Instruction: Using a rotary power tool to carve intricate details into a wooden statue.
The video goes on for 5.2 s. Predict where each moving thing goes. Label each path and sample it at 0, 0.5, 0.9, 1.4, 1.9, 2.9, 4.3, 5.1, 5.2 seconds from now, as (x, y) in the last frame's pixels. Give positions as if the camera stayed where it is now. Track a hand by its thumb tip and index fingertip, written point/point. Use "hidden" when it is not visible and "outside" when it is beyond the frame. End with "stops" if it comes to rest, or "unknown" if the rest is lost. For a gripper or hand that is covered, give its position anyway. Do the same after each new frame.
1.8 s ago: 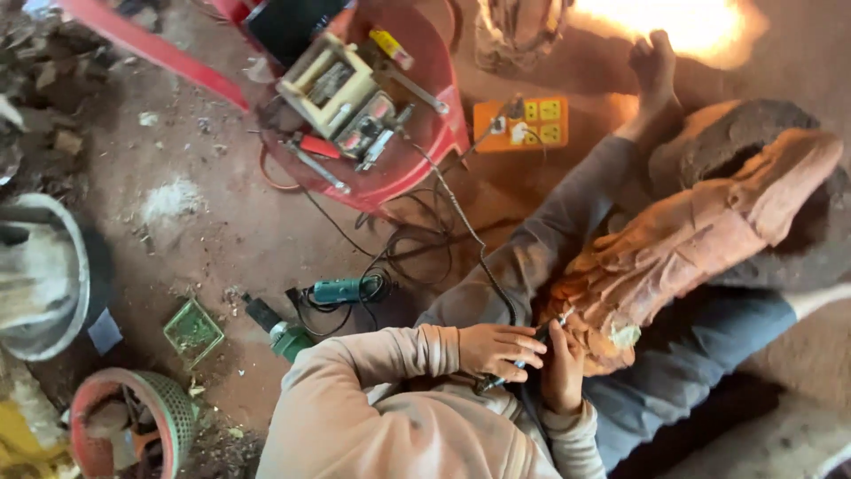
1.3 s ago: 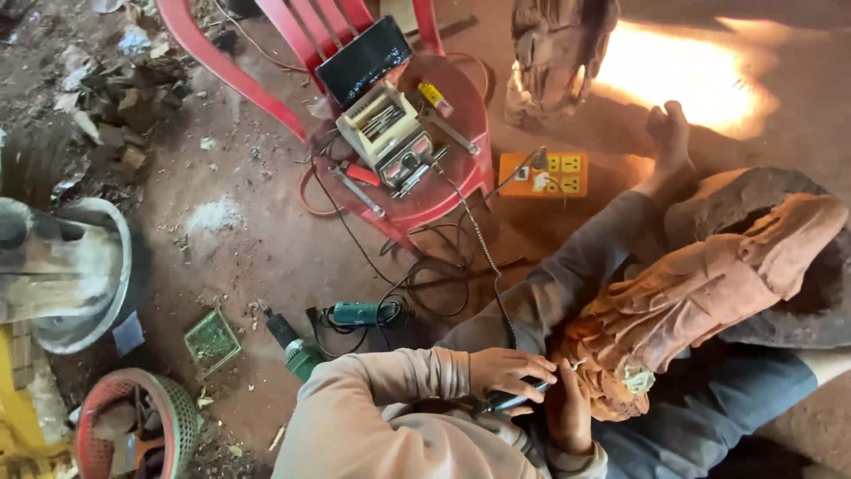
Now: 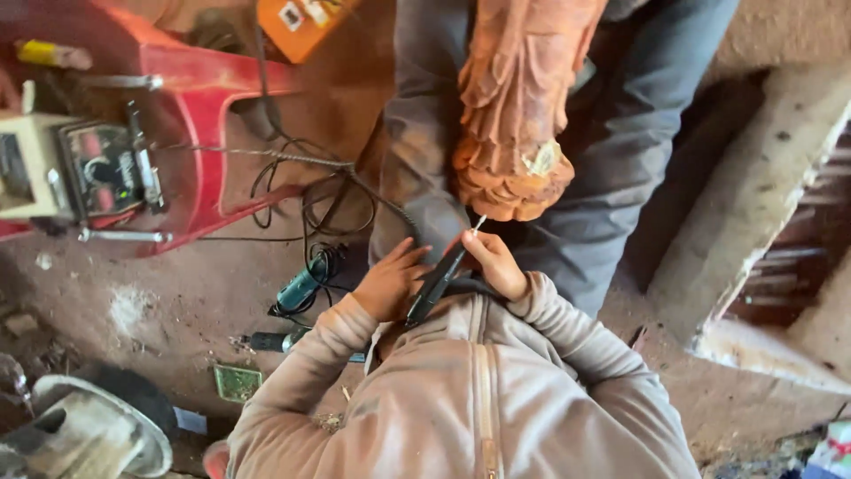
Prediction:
black rotary carving handpiece: (436, 281) (450, 266) (450, 257) (455, 254) (463, 256) (473, 260) (454, 254) stops
left hand: (417, 291)/(421, 284) (473, 270)/(479, 257) (466, 255)/(472, 244) (472, 252)/(478, 241) (478, 258)/(486, 247) (488, 262)/(498, 248) (476, 256)/(480, 246) stops
right hand: (460, 235)/(448, 250) (464, 210)/(458, 232) (467, 192)/(461, 219) (479, 193)/(470, 219) (486, 199)/(474, 219) (493, 202)/(484, 225) (486, 202)/(477, 225) stops

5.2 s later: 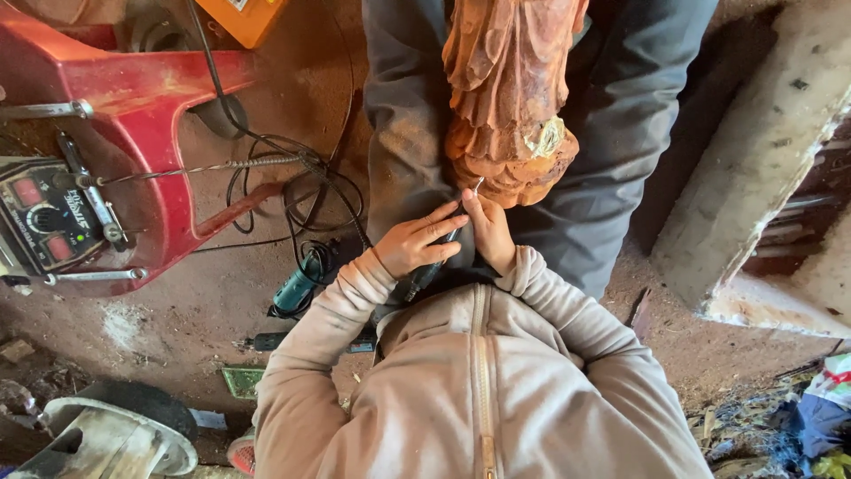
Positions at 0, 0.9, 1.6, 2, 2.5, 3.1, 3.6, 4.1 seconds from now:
black rotary carving handpiece: (433, 254) (429, 247) (426, 247) (421, 237) (426, 239) (425, 238) (420, 235) (418, 231)
left hand: (455, 256)/(461, 245) (447, 246)/(453, 242) (443, 242)/(449, 245) (439, 239)/(446, 241) (440, 234)/(448, 237) (443, 229)/(450, 229) (434, 236)/(442, 238) (435, 229)/(444, 231)
right hand: (467, 193)/(462, 217) (466, 191)/(454, 214) (461, 192)/(445, 210) (457, 186)/(446, 208) (457, 184)/(452, 211) stops

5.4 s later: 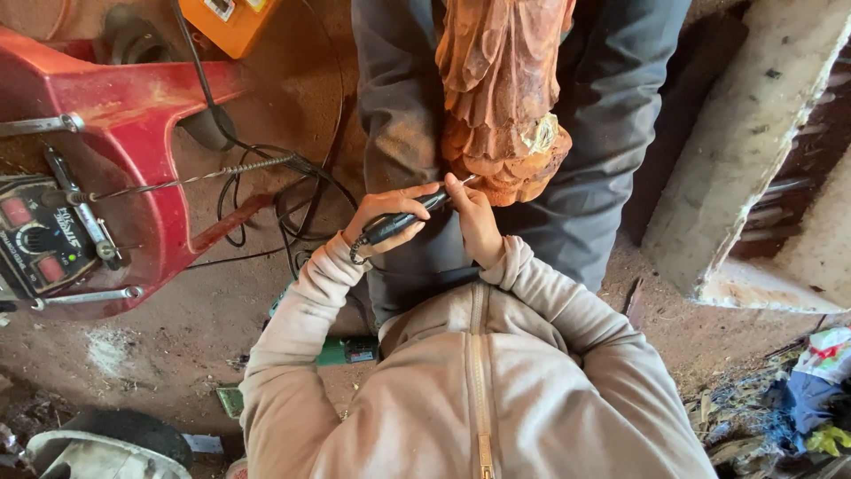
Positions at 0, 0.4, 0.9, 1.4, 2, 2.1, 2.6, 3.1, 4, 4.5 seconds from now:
black rotary carving handpiece: (404, 218) (407, 221) (453, 259) (459, 260) (450, 256) (448, 256) (427, 255) (411, 236) (397, 223) (390, 214)
left hand: (421, 223)/(427, 219) (426, 226)/(432, 221) (466, 245)/(474, 237) (474, 250)/(483, 243) (464, 247)/(473, 241) (460, 246)/(469, 242) (439, 244)/(448, 243) (425, 237)/(433, 239) (416, 225)/(421, 221) (407, 219)/(409, 213)
right hand: (445, 173)/(437, 200) (450, 171)/(438, 197) (457, 186)/(444, 201) (464, 187)/(450, 204) (459, 186)/(442, 206) (458, 186)/(443, 206) (433, 183)/(427, 208) (451, 185)/(435, 206) (443, 180)/(425, 193) (436, 175)/(425, 199)

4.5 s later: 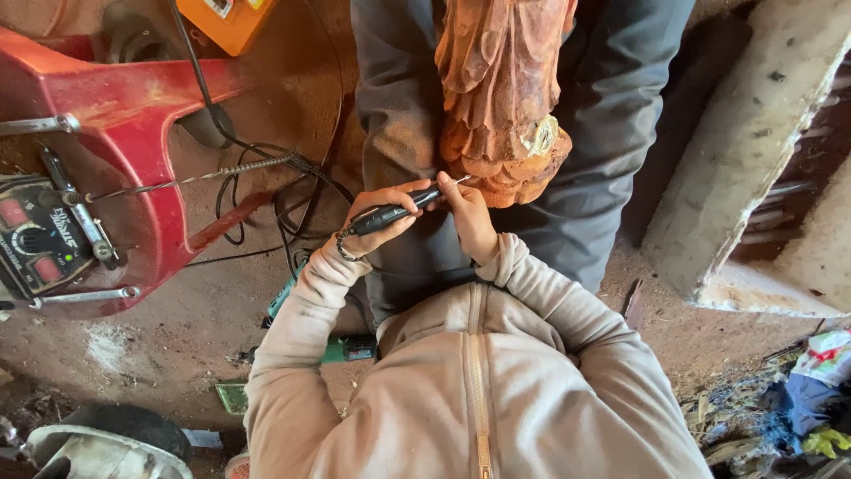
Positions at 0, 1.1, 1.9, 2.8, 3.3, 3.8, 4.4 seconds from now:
black rotary carving handpiece: (395, 212) (447, 265) (435, 266) (438, 258) (454, 267) (414, 241) (409, 222)
left hand: (412, 217)/(414, 211) (463, 257)/(468, 252) (454, 271)/(458, 265) (457, 252)/(462, 257) (470, 266)/(481, 267) (434, 249)/(435, 237) (428, 231)/(427, 221)
right hand: (441, 173)/(429, 197) (460, 196)/(455, 223) (454, 214)/(453, 238) (462, 202)/(461, 226) (469, 207)/(464, 232) (447, 194)/(443, 217) (453, 186)/(440, 206)

